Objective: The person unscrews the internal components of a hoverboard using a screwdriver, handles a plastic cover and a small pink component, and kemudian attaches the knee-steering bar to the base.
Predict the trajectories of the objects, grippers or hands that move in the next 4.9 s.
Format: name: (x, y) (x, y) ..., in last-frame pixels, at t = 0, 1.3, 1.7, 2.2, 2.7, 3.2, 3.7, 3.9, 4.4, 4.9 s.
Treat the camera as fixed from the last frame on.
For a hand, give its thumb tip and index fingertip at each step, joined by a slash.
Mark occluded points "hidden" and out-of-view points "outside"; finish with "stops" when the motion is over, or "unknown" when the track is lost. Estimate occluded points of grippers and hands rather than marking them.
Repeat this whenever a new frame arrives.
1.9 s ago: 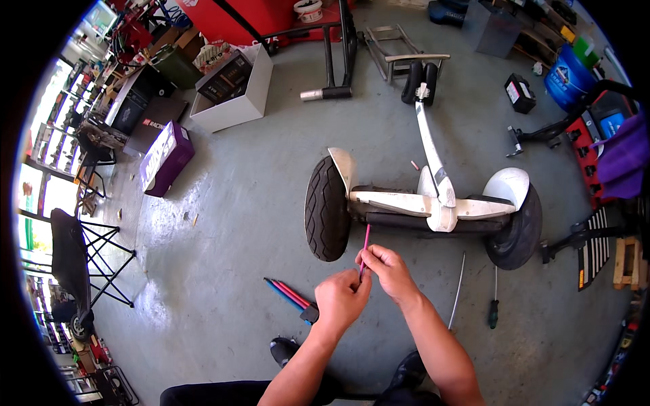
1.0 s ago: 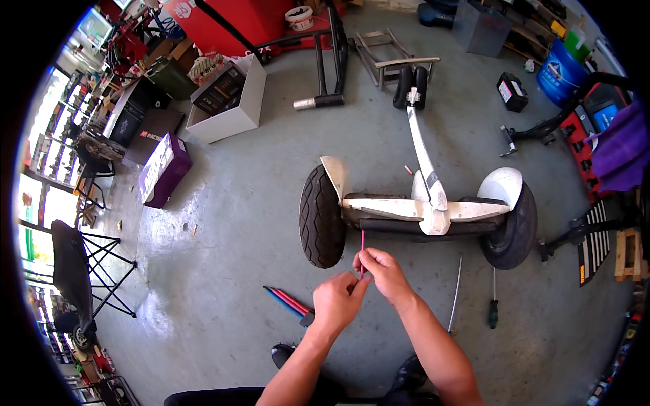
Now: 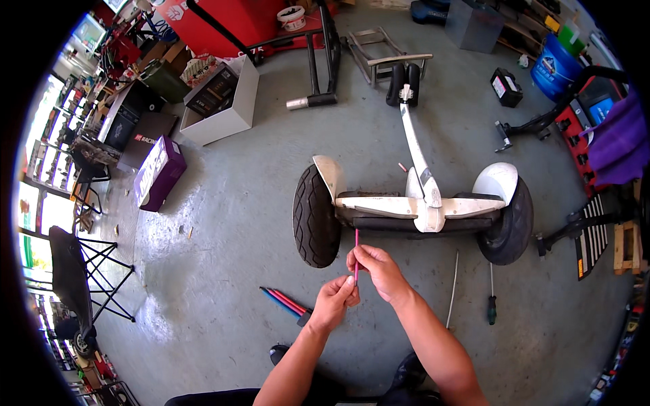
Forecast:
pink hex key: (356, 256) (357, 255) (360, 271) (365, 265) (361, 262) (361, 260) (361, 259) (362, 262) (362, 263) (362, 251)
left hand: (350, 277)/(352, 294) (365, 282)/(367, 291) (364, 296)/(373, 300) (366, 278)/(375, 285) (357, 274)/(365, 282) (359, 273)/(368, 284) (363, 274)/(370, 282) (369, 279)/(368, 282) (364, 275)/(355, 277) (364, 267)/(366, 274)
right hand: (357, 248)/(351, 264) (356, 242)/(351, 247) (357, 264)/(356, 267) (362, 252)/(363, 254) stops

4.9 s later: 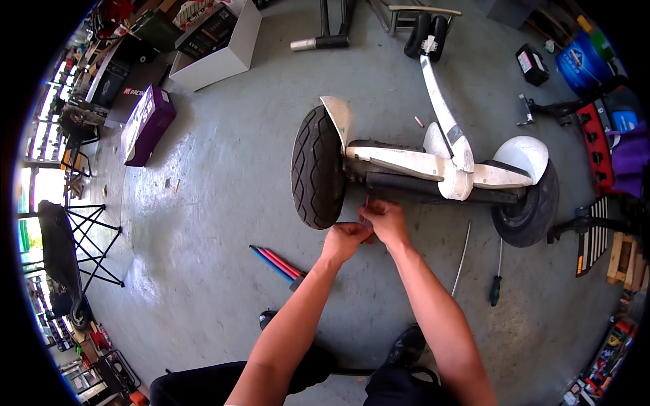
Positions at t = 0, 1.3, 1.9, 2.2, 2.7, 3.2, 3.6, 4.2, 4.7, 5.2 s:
left hand: (367, 228)/(368, 236) (368, 216)/(366, 199) (365, 213)/(363, 193) (366, 213)/(364, 193) (365, 211)/(365, 194) (368, 208)/(367, 191) (366, 208)/(365, 192) (363, 207)/(365, 196) (359, 218)/(364, 224) (362, 216)/(367, 222)
right hand: (363, 207)/(362, 210) (359, 245)/(365, 241) (363, 238)/(359, 242) (359, 242)/(361, 246) (358, 244)/(365, 243) (362, 239)/(357, 239) (357, 247)/(363, 250) (363, 240)/(364, 241) (363, 235)/(362, 242) (361, 239)/(366, 247)

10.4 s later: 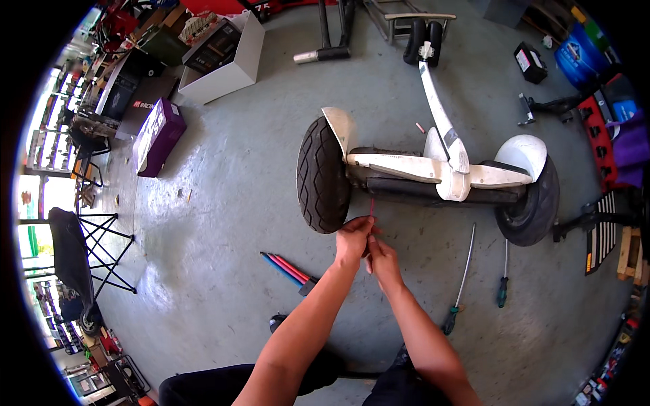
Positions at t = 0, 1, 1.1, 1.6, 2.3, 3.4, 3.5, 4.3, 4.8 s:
pink hex key: (371, 219) (371, 218) (373, 216) (374, 217) (369, 218) (345, 219) (348, 223) (464, 230) (470, 227)
left hand: (371, 220)/(375, 220) (374, 218)/(374, 217) (374, 218)/(375, 218) (372, 217)/(375, 216) (372, 215)/(373, 215) (347, 218)/(345, 214) (350, 216)/(346, 210) (466, 227)/(464, 226) (469, 216)/(470, 218)
right hand: (368, 240)/(365, 247) (371, 243)/(377, 247) (373, 247)/(376, 251) (367, 238)/(363, 251) (369, 232)/(363, 240) (342, 241)/(337, 250) (342, 244)/(337, 254) (461, 251)/(455, 250) (473, 242)/(477, 241)

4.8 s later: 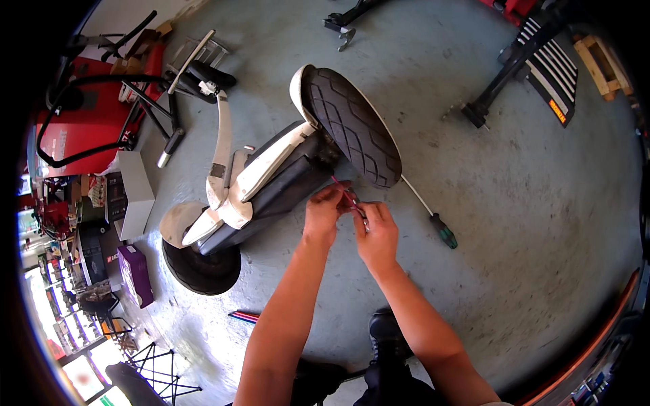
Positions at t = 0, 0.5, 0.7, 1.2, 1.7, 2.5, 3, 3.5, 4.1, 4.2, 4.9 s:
pink hex key: (347, 196) (350, 195) (348, 195) (350, 198) (329, 216) (323, 194) (316, 194) (313, 193) (317, 188) (320, 186) (301, 195)
left hand: (341, 187)/(349, 184) (340, 182)/(347, 180) (340, 182)/(346, 180) (341, 184)/(348, 184) (323, 215)/(330, 212) (307, 206)/(314, 205) (296, 207)/(304, 204) (291, 206)/(299, 203) (305, 190)/(313, 195) (305, 190)/(313, 195) (284, 212)/(295, 209)
right hand: (358, 210)/(363, 206) (358, 208)/(362, 216) (358, 210)/(368, 222) (357, 211)/(359, 211) (358, 204)/(352, 212) (334, 179)/(332, 183) (335, 176)/(331, 183) (333, 175)/(329, 181) (335, 177)/(332, 179) (337, 177)/(333, 179) (315, 176)/(319, 178)

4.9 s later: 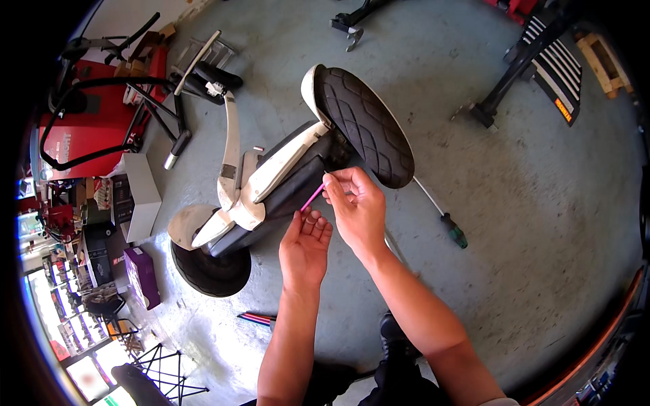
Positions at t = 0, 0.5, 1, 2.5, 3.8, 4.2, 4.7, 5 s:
pink hex key: (313, 197) (305, 199) (295, 193) hidden (235, 257) (233, 251) (241, 251) (250, 244)
left hand: (295, 214)/(306, 211) (277, 221)/(291, 213) (260, 210)/(276, 207) (306, 201)/(300, 206) (234, 258)/(241, 254) (232, 257)/(236, 257) (233, 256)/(240, 256) (233, 255)/(241, 253)
right hand: (327, 177)/(330, 179) (328, 173)/(326, 178) (326, 172)/(322, 178) (334, 216)/(330, 209) (221, 264)/(218, 260) (218, 259)/(219, 253) (233, 255)/(235, 249) (251, 238)/(253, 235)

